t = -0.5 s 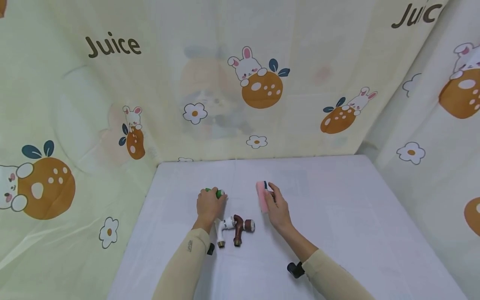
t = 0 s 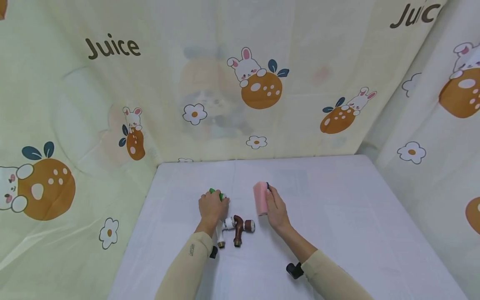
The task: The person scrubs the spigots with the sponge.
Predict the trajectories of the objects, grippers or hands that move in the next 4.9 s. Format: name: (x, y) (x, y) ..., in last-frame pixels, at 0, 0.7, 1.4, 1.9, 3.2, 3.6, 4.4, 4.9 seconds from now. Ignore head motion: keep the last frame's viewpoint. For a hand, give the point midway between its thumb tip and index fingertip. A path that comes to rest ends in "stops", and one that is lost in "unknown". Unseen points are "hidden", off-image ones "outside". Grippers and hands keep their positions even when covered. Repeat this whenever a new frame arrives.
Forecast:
green spigot: (217, 193) (222, 190) (238, 189) (236, 185) (245, 199) (249, 198) (243, 190) (238, 185)
pink sponge with dark blue handle: (261, 197) (261, 197) (255, 190) (250, 195) (254, 192) (257, 190) (259, 189) (253, 195)
left hand: (232, 194) (233, 185) (249, 186) (250, 189) (258, 196) (260, 195) (252, 186) (251, 187)
right hand: (273, 187) (272, 186) (261, 185) (257, 192) (258, 187) (260, 186) (266, 183) (261, 191)

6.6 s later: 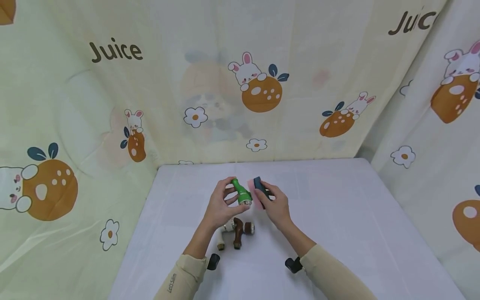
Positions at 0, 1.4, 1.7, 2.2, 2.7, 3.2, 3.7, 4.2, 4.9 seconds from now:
green spigot: (242, 193) (226, 185) (229, 189) (234, 193) (227, 181) (229, 184) (231, 190) (234, 193) (235, 196)
pink sponge with dark blue handle: (258, 190) (245, 193) (247, 194) (254, 195) (246, 194) (242, 190) (244, 187) (247, 186) (248, 186)
left hand: (251, 190) (236, 183) (238, 187) (242, 189) (230, 178) (241, 185) (241, 190) stops
right hand: (265, 184) (249, 190) (250, 192) (258, 191) (254, 190) (250, 189) stops

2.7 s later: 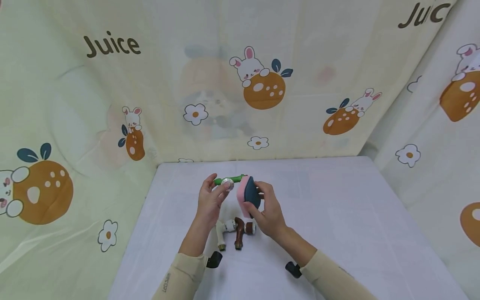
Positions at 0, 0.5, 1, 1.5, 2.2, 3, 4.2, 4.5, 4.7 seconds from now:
green spigot: (229, 181) (231, 184) (232, 190) (236, 193) (237, 196) (244, 199) (238, 192) stops
pink sponge with dark blue handle: (248, 194) (245, 190) (246, 187) (249, 187) (250, 186) (256, 179) (253, 191) stops
left hand: (231, 178) (243, 185) (243, 190) (244, 191) (243, 192) (252, 199) (246, 189) stops
right hand: (257, 191) (252, 190) (252, 188) (254, 186) (255, 187) (262, 179) (258, 188) stops

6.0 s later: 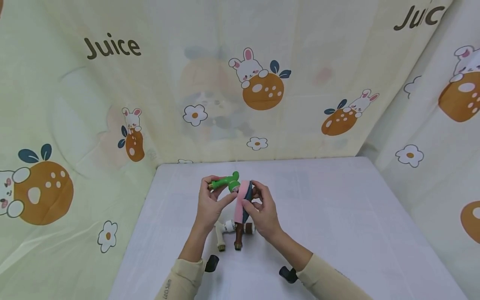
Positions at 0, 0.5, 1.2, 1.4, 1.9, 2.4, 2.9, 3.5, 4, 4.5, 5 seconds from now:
green spigot: (229, 182) (234, 186) (234, 198) (236, 198) (240, 200) (242, 205) (259, 223) (264, 231) stops
pink sponge with dark blue handle: (244, 201) (249, 195) (250, 194) (251, 193) (254, 190) (258, 190) (272, 191) (277, 193) (277, 202) stops
left hand: (235, 184) (240, 185) (248, 194) (249, 195) (251, 196) (254, 203) (270, 217) (275, 225) (275, 226) (275, 226) (272, 217)
right hand: (254, 189) (258, 185) (256, 184) (257, 183) (258, 181) (263, 181) (279, 182) (283, 185) (285, 193) stops

